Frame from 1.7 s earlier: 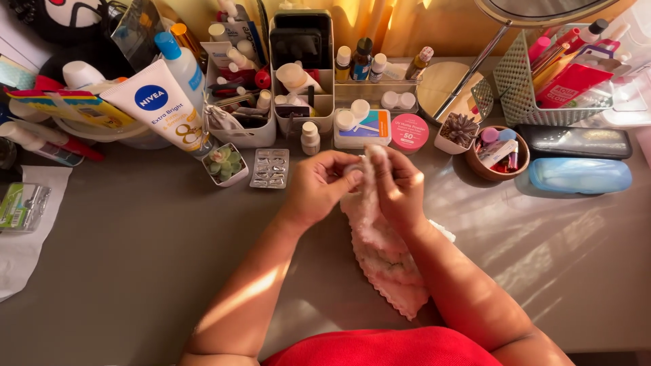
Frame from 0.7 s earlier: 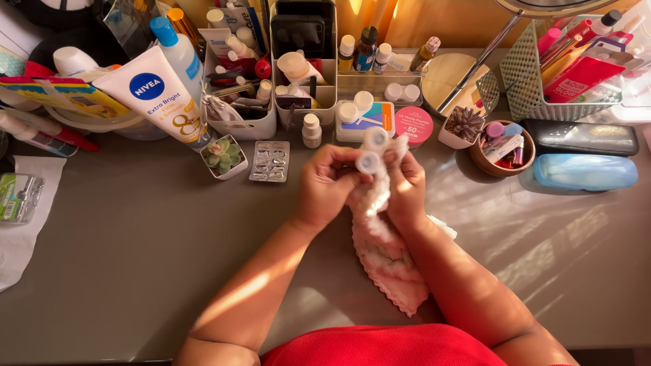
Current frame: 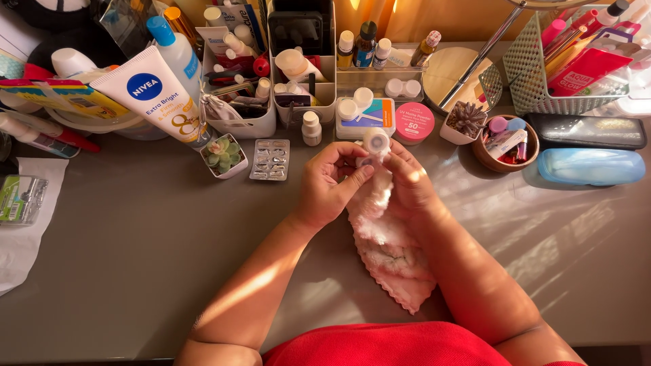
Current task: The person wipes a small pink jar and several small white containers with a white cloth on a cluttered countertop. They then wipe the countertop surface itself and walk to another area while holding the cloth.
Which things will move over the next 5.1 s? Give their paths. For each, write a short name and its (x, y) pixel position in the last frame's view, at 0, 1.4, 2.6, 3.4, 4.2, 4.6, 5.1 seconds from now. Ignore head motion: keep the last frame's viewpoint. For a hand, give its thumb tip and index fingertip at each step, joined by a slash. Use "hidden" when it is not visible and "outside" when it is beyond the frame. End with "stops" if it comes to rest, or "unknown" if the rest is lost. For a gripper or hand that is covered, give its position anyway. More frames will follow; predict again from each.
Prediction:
white contact lens case: (373, 149) (358, 173) (351, 157) (367, 161) (362, 164) (370, 167) (364, 162)
left hand: (372, 167)/(365, 154) (350, 151)/(367, 147) (351, 148)/(350, 137) (354, 151)/(355, 145) (368, 168)/(372, 144) (374, 177)/(377, 153) (338, 146)/(366, 142)
right hand: (377, 157)/(371, 149) (374, 175)/(365, 166) (359, 174)/(367, 169) (389, 149)/(392, 164) (362, 163)/(380, 138) (397, 138)/(380, 155) (383, 143)/(367, 145)

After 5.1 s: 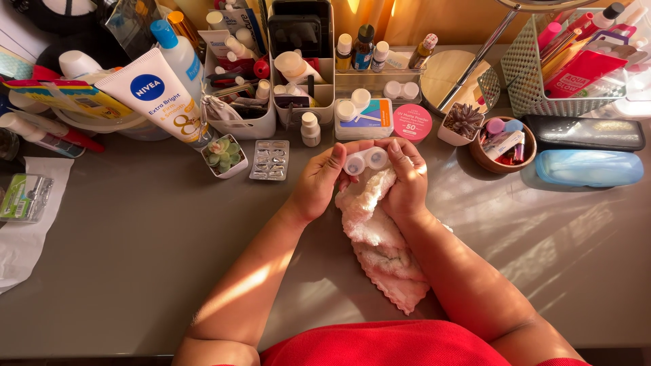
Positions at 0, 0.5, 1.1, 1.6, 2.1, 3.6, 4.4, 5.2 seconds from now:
white textured cloth: (381, 244) (381, 245) (381, 246) (381, 246) (380, 247) (377, 236) (379, 234) (295, 234)
white contact lens case: (365, 161) (364, 165) (362, 169) (361, 161) (359, 159) hidden hidden (357, 92)
left hand: (340, 144)/(368, 141) (371, 180)/(369, 151) (356, 184)/(366, 156) (367, 171)/(355, 151) (361, 168)/(357, 146) (367, 76)/(369, 62) (376, 72)/(376, 78) (230, 214)/(213, 206)
right hand: (384, 142)/(368, 144) (388, 147)/(384, 158) (385, 149)/(381, 160) (375, 146)/(374, 149) (370, 151)/(371, 156) (402, 131)/(389, 139) (395, 135)/(386, 142) (325, 204)/(322, 197)

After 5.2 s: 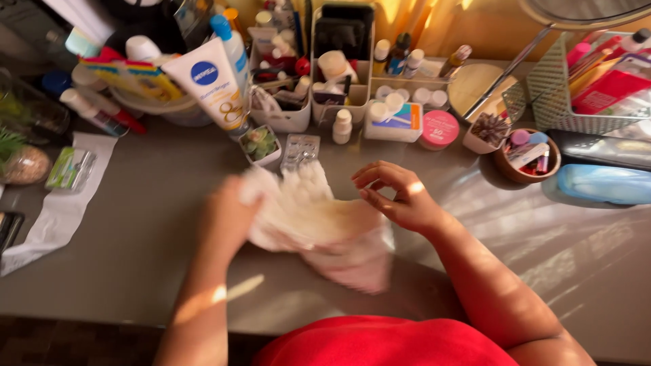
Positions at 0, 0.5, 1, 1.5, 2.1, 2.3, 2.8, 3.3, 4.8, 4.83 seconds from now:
white textured cloth: (320, 224) (326, 244) (333, 254) (216, 222) (272, 246) (278, 239) (200, 203) (283, 291) (524, 278) (516, 269)
left hand: (261, 198)/(245, 190) (340, 241)/(330, 206) (334, 270)/(333, 241) (222, 223)/(202, 208) (234, 223)/(202, 196) (287, 229)/(273, 213) (207, 191)/(170, 172) (291, 285)/(281, 260) (542, 255)/(537, 222) (524, 245)/(526, 215)
right hand: (360, 192)/(356, 185) (347, 204)/(346, 199) (356, 189)/(357, 189) (355, 190)/(354, 187) (356, 191)/(354, 189) (358, 189)/(355, 185) (357, 187)/(354, 185) (355, 187)/(355, 184) (562, 241)/(569, 227) (540, 243)/(544, 226)

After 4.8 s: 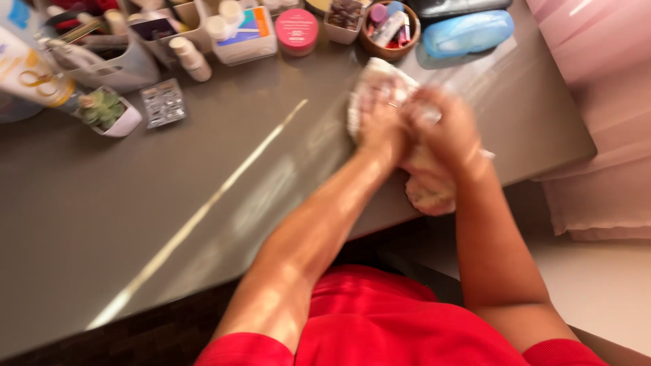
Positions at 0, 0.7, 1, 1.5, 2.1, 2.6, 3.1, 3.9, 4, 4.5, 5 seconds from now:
white textured cloth: (417, 142) (161, 205) (63, 273) (20, 309) (55, 245) (57, 198) (45, 206) (17, 247) (31, 238) (22, 238) (36, 233)
left hand: (417, 118)/(411, 90) (151, 213)/(123, 179) (66, 273)/(25, 247) (19, 338)/outside outside outside outside outside outside outside outside
right hand: (411, 106)/(411, 88) (113, 242)/(102, 203) (6, 328)/outside outside (11, 293)/outside outside (1, 239)/outside outside (3, 277)/outside (3, 275)/outside outside

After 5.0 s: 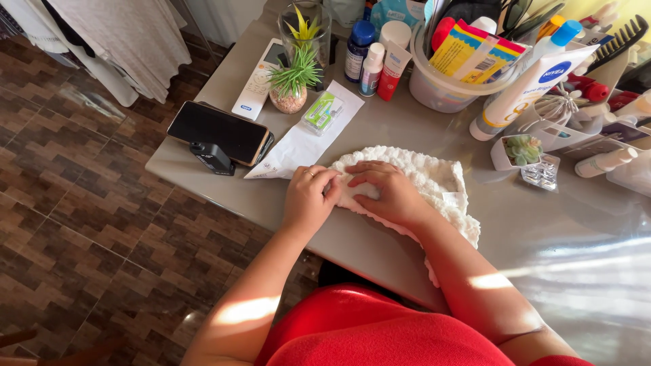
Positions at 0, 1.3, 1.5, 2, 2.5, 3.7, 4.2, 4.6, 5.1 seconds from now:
white textured cloth: (415, 195) (415, 195) (414, 195) (417, 197) (420, 197) (418, 196) (418, 194) (361, 215) outside
left hand: (335, 179)/(337, 178) (334, 182)/(330, 184) (335, 178)/(329, 180) (349, 185)/(340, 188) (350, 189)/(347, 187) (339, 188)/(342, 186) (341, 193)/(348, 186) (277, 243)/(280, 229) outside
right hand: (356, 198)/(351, 186) (355, 197)/(351, 185) (355, 197)/(351, 186) (348, 193)/(349, 182) (353, 192)/(353, 187) (349, 194)/(351, 189) (349, 200)/(354, 193) (308, 251)/(286, 234) outside

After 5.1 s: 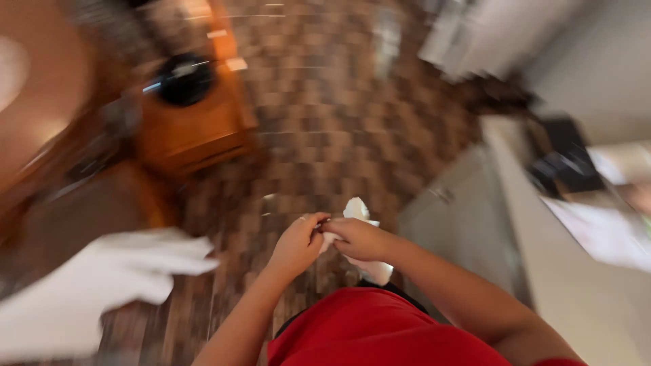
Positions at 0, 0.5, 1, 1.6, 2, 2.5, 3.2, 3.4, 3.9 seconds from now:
white textured cloth: (361, 242) (293, 267) outside outside outside outside outside outside outside
left hand: (319, 233)/(328, 216) (285, 268)/(265, 255) outside outside outside outside outside outside outside
right hand: (335, 244)/(320, 236) (295, 255)/(274, 257) (214, 351)/(207, 355) outside outside outside outside outside outside

